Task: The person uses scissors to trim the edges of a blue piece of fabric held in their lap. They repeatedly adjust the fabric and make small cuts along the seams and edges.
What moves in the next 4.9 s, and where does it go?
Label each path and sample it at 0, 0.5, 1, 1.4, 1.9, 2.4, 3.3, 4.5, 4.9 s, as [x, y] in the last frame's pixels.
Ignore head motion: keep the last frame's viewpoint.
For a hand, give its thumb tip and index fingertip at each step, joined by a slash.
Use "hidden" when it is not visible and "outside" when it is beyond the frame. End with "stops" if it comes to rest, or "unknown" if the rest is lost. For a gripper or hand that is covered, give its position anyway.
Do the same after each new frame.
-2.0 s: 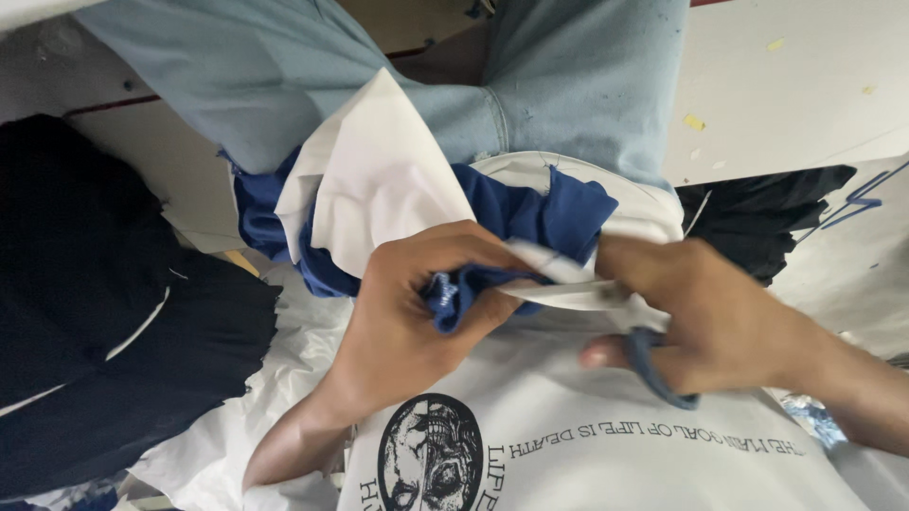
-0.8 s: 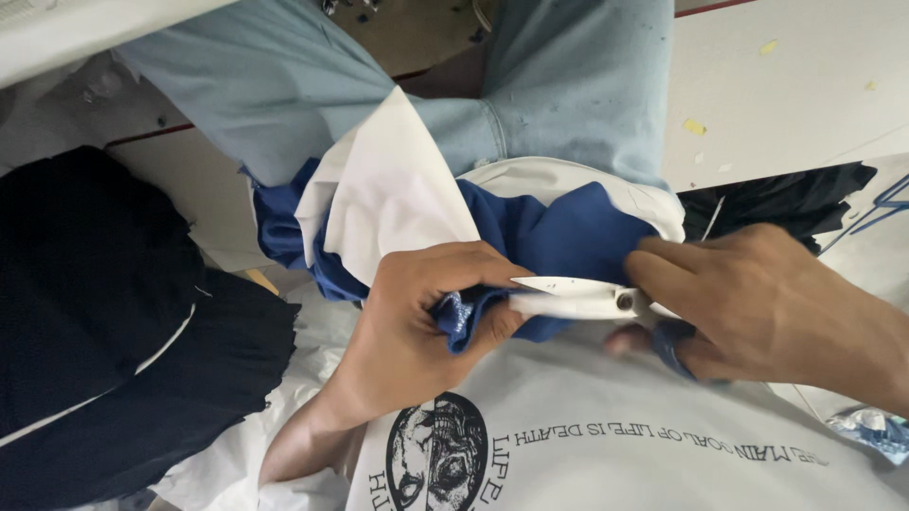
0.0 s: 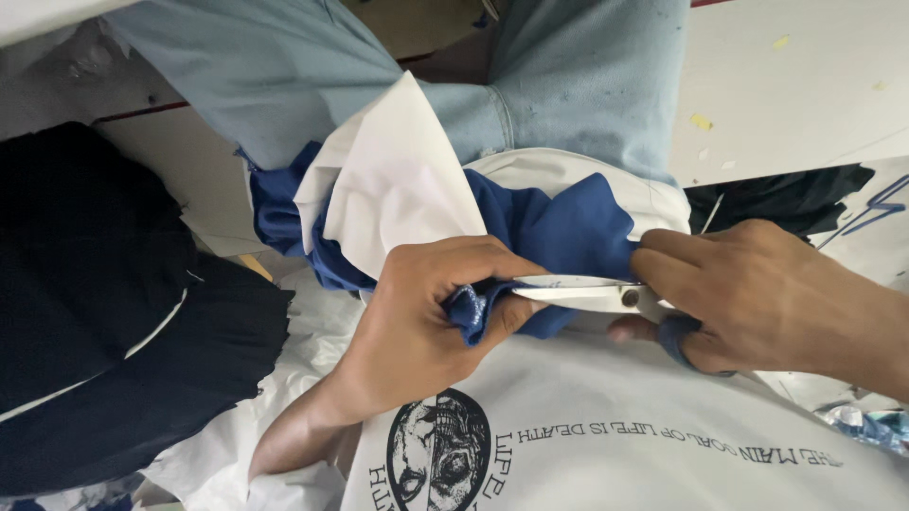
blue-handled scissors: [629, 297] [615, 297] [663, 265] [718, 304] [630, 316] [623, 319] [616, 324] [737, 254] [637, 317]
blue and white garment: [466, 230] [460, 230] [462, 205] [511, 214] [505, 217] [504, 217] [492, 222] [490, 211] [493, 219]
left hand: [534, 302]/[546, 289] [544, 303]/[556, 296] [555, 293]/[552, 264] [585, 318]/[595, 304] [571, 308]/[578, 292] [566, 307]/[570, 295] [564, 318]/[553, 308] [590, 323]/[595, 305] [578, 327]/[582, 310]
right hand: [620, 339]/[664, 294] [602, 340]/[647, 307] [595, 299]/[612, 272] [697, 380]/[651, 283] [609, 381]/[655, 332] [604, 382]/[639, 337] [602, 402]/[638, 348] [635, 317]/[662, 291] [616, 393]/[661, 337]

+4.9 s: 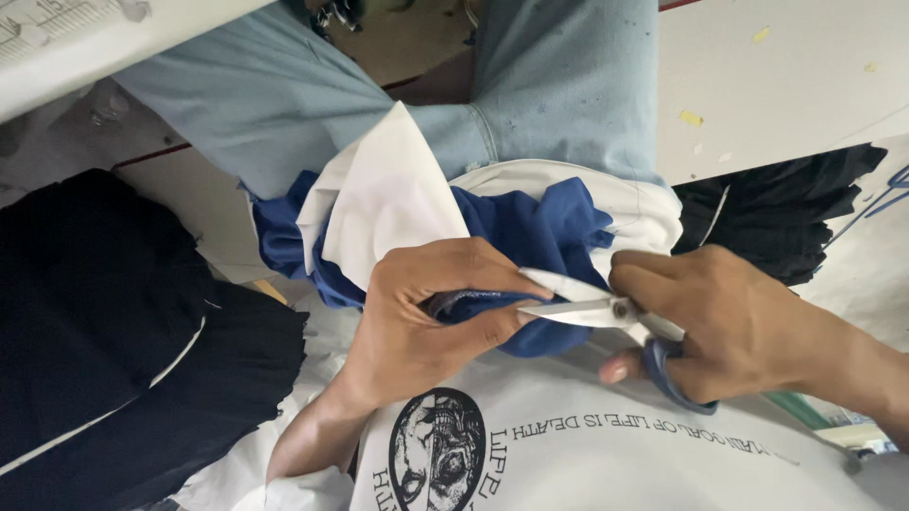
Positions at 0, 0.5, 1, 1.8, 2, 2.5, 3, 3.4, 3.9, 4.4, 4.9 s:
blue-handled scissors: [619, 311] [612, 318] [607, 317] [681, 218] [720, 231] [698, 273] [640, 291] [641, 308] [629, 311] [620, 305] [631, 246]
blue and white garment: [457, 227] [456, 230] [451, 235] [483, 269] [503, 251] [515, 206] [516, 202] [510, 208] [497, 206] [489, 213] [481, 197]
left hand: [541, 320]/[544, 304] [528, 318]/[528, 306] [531, 316]/[530, 311] [481, 253]/[460, 256] [599, 338]/[523, 301] [604, 292]/[615, 279] [579, 291]/[587, 277] [567, 288]/[567, 277] [556, 293]/[563, 283] [564, 298]/[561, 296] [594, 287]/[608, 265]
right hand: [603, 385]/[645, 328] [601, 391]/[629, 337] [594, 381]/[640, 347] [613, 281]/[634, 267] [641, 295]/[662, 290] [650, 327]/[649, 280] [632, 350]/[656, 297] [632, 360]/[659, 324] [619, 380]/[654, 340] [607, 365]/[654, 339] [586, 313]/[603, 260]

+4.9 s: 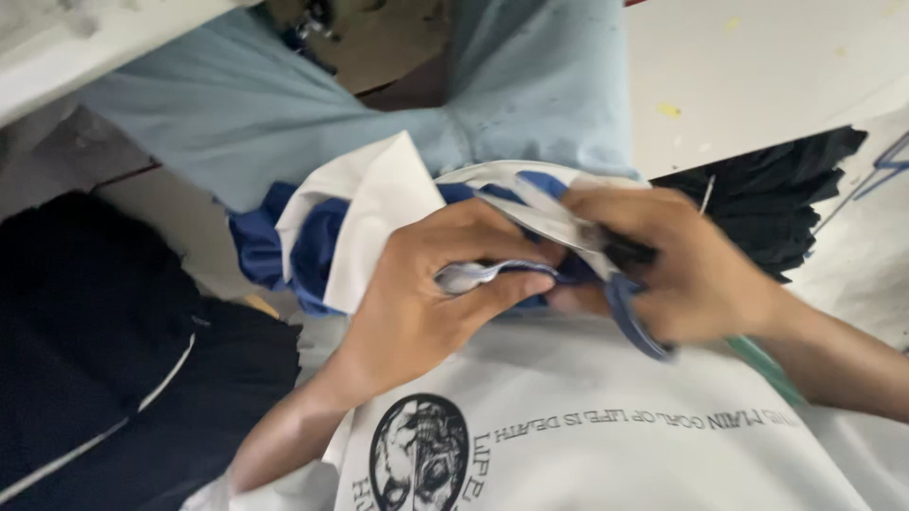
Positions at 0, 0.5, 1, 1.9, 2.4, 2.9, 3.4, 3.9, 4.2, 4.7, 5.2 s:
blue-handled scissors: [591, 241] [630, 302] [616, 302] [609, 302] [634, 263] [621, 241] [665, 231] [666, 223] [647, 268] [621, 291] [619, 302]
blue and white garment: [438, 202] [469, 210] [460, 211] [455, 215] [376, 216] [485, 241] [535, 221] [483, 188] [481, 191] [482, 203] [482, 203]
left hand: [549, 285]/[561, 262] [555, 311]/[559, 293] [527, 307]/[545, 280] [529, 306]/[548, 286] [543, 243]/[547, 259] [596, 263]/[593, 283] [568, 298]/[544, 245] [584, 282]/[587, 260] [564, 279]/[566, 260] [544, 293]/[545, 277] [544, 296]/[543, 284]
right hand: [551, 311]/[565, 257] [613, 358]/[632, 290] [621, 323]/[648, 302] [597, 343]/[638, 298] [617, 327]/[604, 260] [567, 293]/[552, 224] [599, 300]/[607, 281] [593, 290]/[608, 274] [615, 331]/[638, 254] [603, 329]/[653, 294] [606, 353]/[637, 313]

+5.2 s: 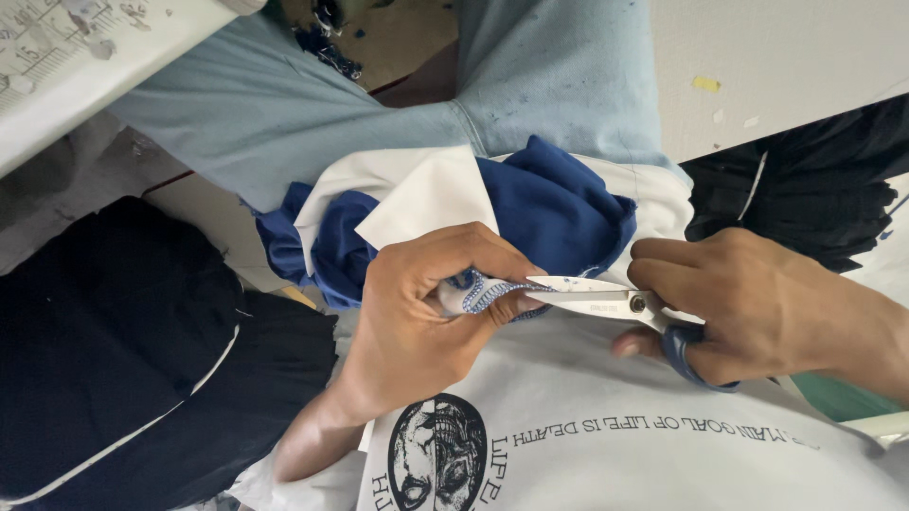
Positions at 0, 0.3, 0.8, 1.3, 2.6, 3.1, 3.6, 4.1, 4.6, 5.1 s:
blue-handled scissors: [636, 304] [634, 308] [623, 311] [597, 271] [623, 318] [618, 324] [615, 322] [639, 276] [621, 285] [643, 285]
blue and white garment: [476, 210] [473, 214] [473, 219] [463, 217] [458, 228] [462, 231] [454, 234] [411, 231] [407, 222] [429, 221]
left hand: [544, 305]/[540, 294] [546, 308]/[534, 300] [543, 309]/[542, 301] [552, 304]/[550, 298] [524, 330]/[517, 314] [510, 323]/[520, 316] [518, 331]/[519, 319] [524, 322]/[513, 311] [488, 336]/[474, 323] [510, 327]/[509, 302]
right hand: [621, 358]/[656, 316] [619, 362]/[655, 323] [608, 356]/[646, 325] [565, 334]/[558, 278] [607, 368]/[636, 328] [607, 376]/[627, 333] [601, 362]/[646, 325] [594, 353]/[570, 268] [543, 338]/[556, 318] [614, 360]/[635, 275]

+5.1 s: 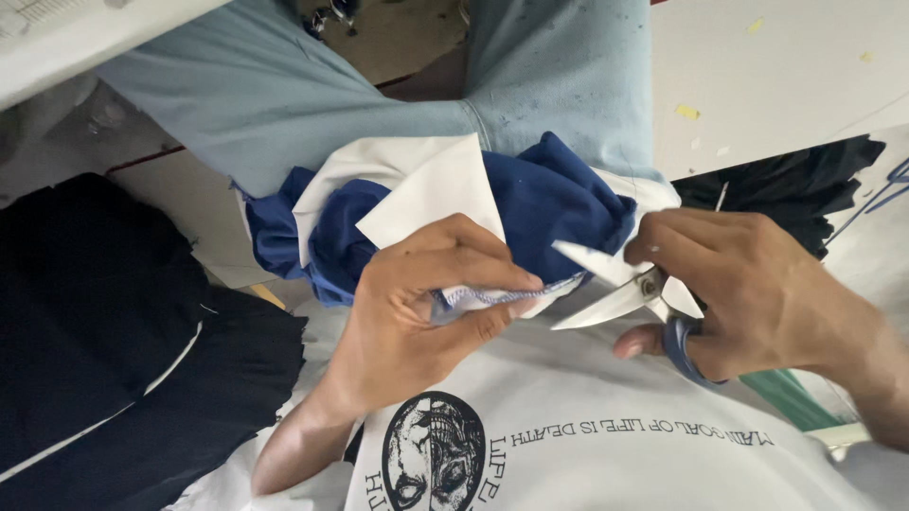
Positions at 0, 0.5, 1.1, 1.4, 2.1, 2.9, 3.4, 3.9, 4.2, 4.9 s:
blue-handled scissors: [648, 287] [622, 315] [612, 320] [609, 322] [614, 286] [622, 316] [609, 316] [591, 318] [582, 317] [599, 265]
blue and white garment: [462, 206] [472, 218] [477, 219] [479, 218] [475, 212] [445, 228] [447, 231] [438, 236] [429, 242] [424, 224]
left hand: [535, 316]/[540, 290] [535, 329]/[533, 310] [525, 320]/[530, 309] [535, 322]/[527, 313] [545, 315]/[548, 299] [514, 328]/[515, 314] [510, 331]/[516, 309] [511, 338]/[505, 317] [505, 334]/[504, 327] [485, 326]/[487, 301]
right hand: [617, 358]/[640, 277] [606, 373]/[648, 316] [598, 381]/[631, 332] [593, 379]/[626, 335] [587, 363]/[570, 265] [608, 374]/[637, 323] [593, 371]/[633, 328] [573, 374]/[610, 335] [564, 373]/[601, 341] [532, 317]/[559, 308]

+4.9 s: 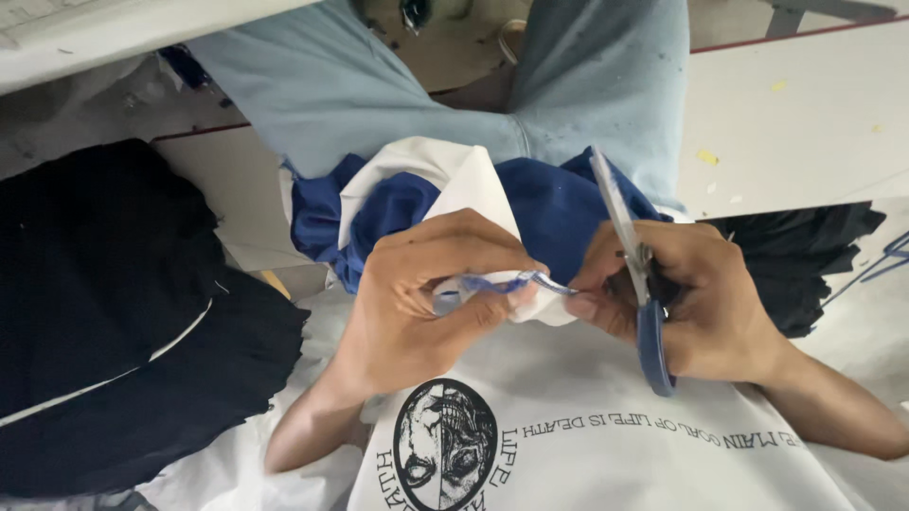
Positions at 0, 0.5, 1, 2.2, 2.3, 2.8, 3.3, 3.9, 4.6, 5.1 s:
blue-handled scissors: [636, 267] [598, 310] [584, 307] [640, 226] [647, 221] [633, 331] [803, 191] [655, 158] [801, 175] [793, 183]
blue and white garment: [486, 210] [464, 214] [493, 223] [448, 268] [450, 261] [358, 188] [467, 172] [471, 167] [544, 202] [579, 193]
left hand: [538, 301]/[542, 280] [521, 314]/[520, 302] [529, 307]/[530, 300] [545, 343]/[539, 302] [543, 347]/[535, 335] [459, 330]/[480, 247] [487, 263]/[438, 74] [295, 182]/[283, 129] [632, 249]/[605, 239] [610, 255]/[598, 272]
right hand: [568, 310]/[594, 303] [564, 361]/[615, 317] [549, 362]/[609, 326] [566, 256]/[582, 259] [574, 244]/[583, 242] [623, 400]/[639, 345] [772, 311]/[691, 247] [602, 216]/[606, 186] [724, 266]/[726, 241] [729, 257]/[715, 237]

